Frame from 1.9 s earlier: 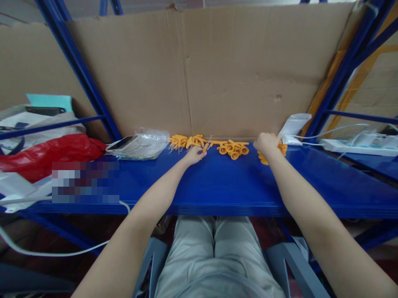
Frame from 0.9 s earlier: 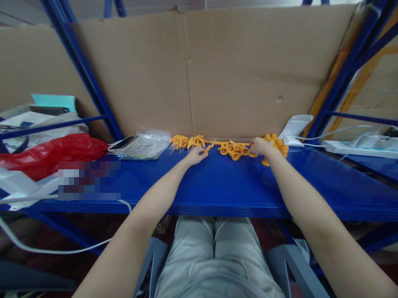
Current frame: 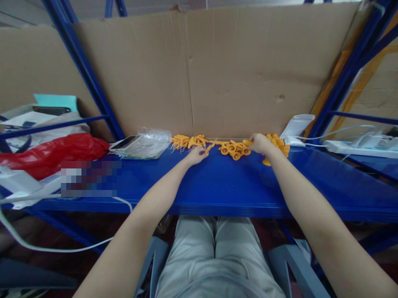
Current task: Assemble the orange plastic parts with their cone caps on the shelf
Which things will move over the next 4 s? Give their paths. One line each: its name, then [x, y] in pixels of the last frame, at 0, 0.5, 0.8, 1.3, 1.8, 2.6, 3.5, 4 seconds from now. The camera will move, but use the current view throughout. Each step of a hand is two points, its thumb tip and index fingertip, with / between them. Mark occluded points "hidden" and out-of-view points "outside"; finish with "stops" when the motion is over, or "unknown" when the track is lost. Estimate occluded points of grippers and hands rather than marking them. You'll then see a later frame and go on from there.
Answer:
orange cone cap: [248, 143] [250, 141] [250, 141] [248, 141] [231, 143] [225, 146] [226, 146] [229, 144]
left hand: [208, 154]/[206, 156] [208, 153]/[206, 155] [208, 152]/[207, 151] [206, 152]/[208, 150] [204, 150]/[207, 148] [207, 150]/[209, 148] [209, 151]/[209, 147] [209, 148]/[211, 144]
right hand: [250, 148]/[248, 142] [247, 146]/[246, 140] [247, 145]/[246, 141] [247, 144]/[243, 141] [235, 144]/[231, 138] [228, 148]/[225, 141] [228, 147]/[226, 142] [229, 136]/[232, 145]

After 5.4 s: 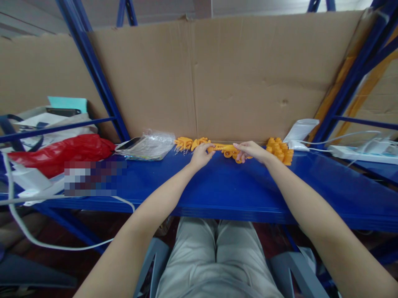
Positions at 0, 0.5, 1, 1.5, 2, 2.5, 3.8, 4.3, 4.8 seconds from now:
orange plastic stem with metal hook: [217, 148] [216, 148] [216, 148] [216, 148] [216, 148] [217, 148] [217, 148] [213, 146] [220, 139]
orange cone cap: [230, 148] [230, 148] [230, 148] [231, 148] [229, 148] [231, 148] [232, 148] [227, 148] [222, 153]
left hand: [213, 151]/[215, 147] [213, 151]/[214, 147] [213, 151]/[214, 147] [213, 151]/[214, 147] [213, 151]/[215, 147] [214, 151]/[216, 147] [213, 150]/[215, 146] [210, 149]/[213, 145] [214, 142]/[220, 143]
right hand: [230, 143]/[235, 153] [230, 145]/[231, 149] [230, 144]/[234, 152] [230, 142]/[233, 151] [229, 144]/[233, 153] [230, 140]/[235, 155] [234, 136]/[236, 150] [243, 149]/[244, 154] [244, 151]/[242, 156]

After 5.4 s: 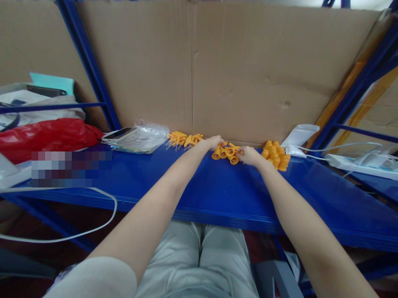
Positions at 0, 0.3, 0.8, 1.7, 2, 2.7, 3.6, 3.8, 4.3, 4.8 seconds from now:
orange plastic stem with metal hook: hidden hidden hidden [210, 144] [210, 143] [213, 140] [207, 135] [205, 134] [217, 139] [218, 149]
left hand: [215, 147]/[223, 148] [216, 144]/[221, 145] [225, 150]/[232, 145] [201, 148]/[209, 147] [203, 150]/[213, 148] [208, 149]/[211, 150] [206, 135]/[207, 135] [205, 135]/[205, 135] [216, 146]/[218, 146] [218, 152]/[220, 149]
right hand: [238, 155]/[235, 156] [239, 156]/[234, 156] [240, 151]/[236, 152] [239, 150]/[231, 149] [239, 150]/[231, 149] [239, 151]/[231, 150] [238, 149]/[231, 149] [238, 150]/[230, 148] [220, 152]/[213, 144] [218, 152]/[214, 151]

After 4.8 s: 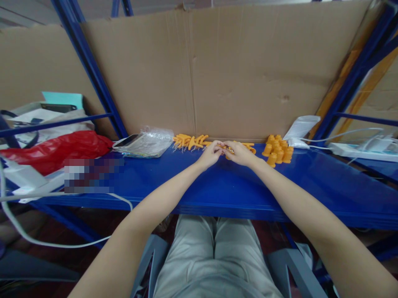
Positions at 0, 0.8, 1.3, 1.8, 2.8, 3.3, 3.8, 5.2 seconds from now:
orange plastic stem with metal hook: [222, 147] [216, 150] [216, 151] [214, 149] stops
orange cone cap: hidden hidden hidden hidden hidden [270, 163] [270, 163] [258, 150]
left hand: [222, 150]/[224, 147] [216, 156]/[218, 148] [216, 158]/[219, 150] [214, 152]/[219, 145] [210, 151]/[213, 144] stops
right hand: [223, 150]/[219, 149] [221, 151]/[218, 150] [221, 151]/[218, 150] [223, 149]/[220, 148] [230, 149]/[225, 149] [249, 145]/[247, 144] [258, 157]/[267, 155] [257, 155]/[253, 149]

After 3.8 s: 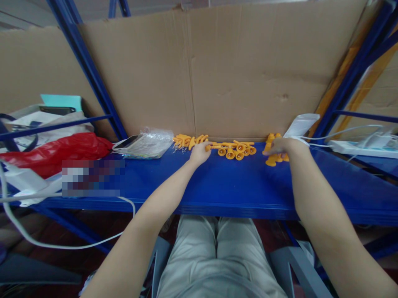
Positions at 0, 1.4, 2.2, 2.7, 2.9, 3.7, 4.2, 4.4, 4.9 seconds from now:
orange cone cap: [271, 161] [258, 149] [253, 145] [249, 142] [243, 144] [233, 143] [229, 146] stops
right hand: [258, 155]/[267, 153] [257, 153]/[253, 148] unknown

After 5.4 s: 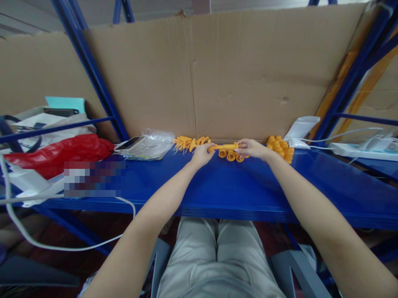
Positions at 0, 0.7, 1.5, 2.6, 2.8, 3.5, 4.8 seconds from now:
left hand: [213, 151]/[216, 145] [213, 152]/[217, 146] [213, 151]/[217, 146] [214, 151]/[217, 145] [214, 150]/[217, 145] [218, 152]/[219, 148] [222, 153]/[222, 147]
right hand: [233, 151]/[234, 147] [232, 142]/[234, 151] [233, 141]/[234, 151] [231, 146]/[236, 150] [229, 142]/[239, 151] [230, 139]/[236, 143] [238, 136]/[242, 145]

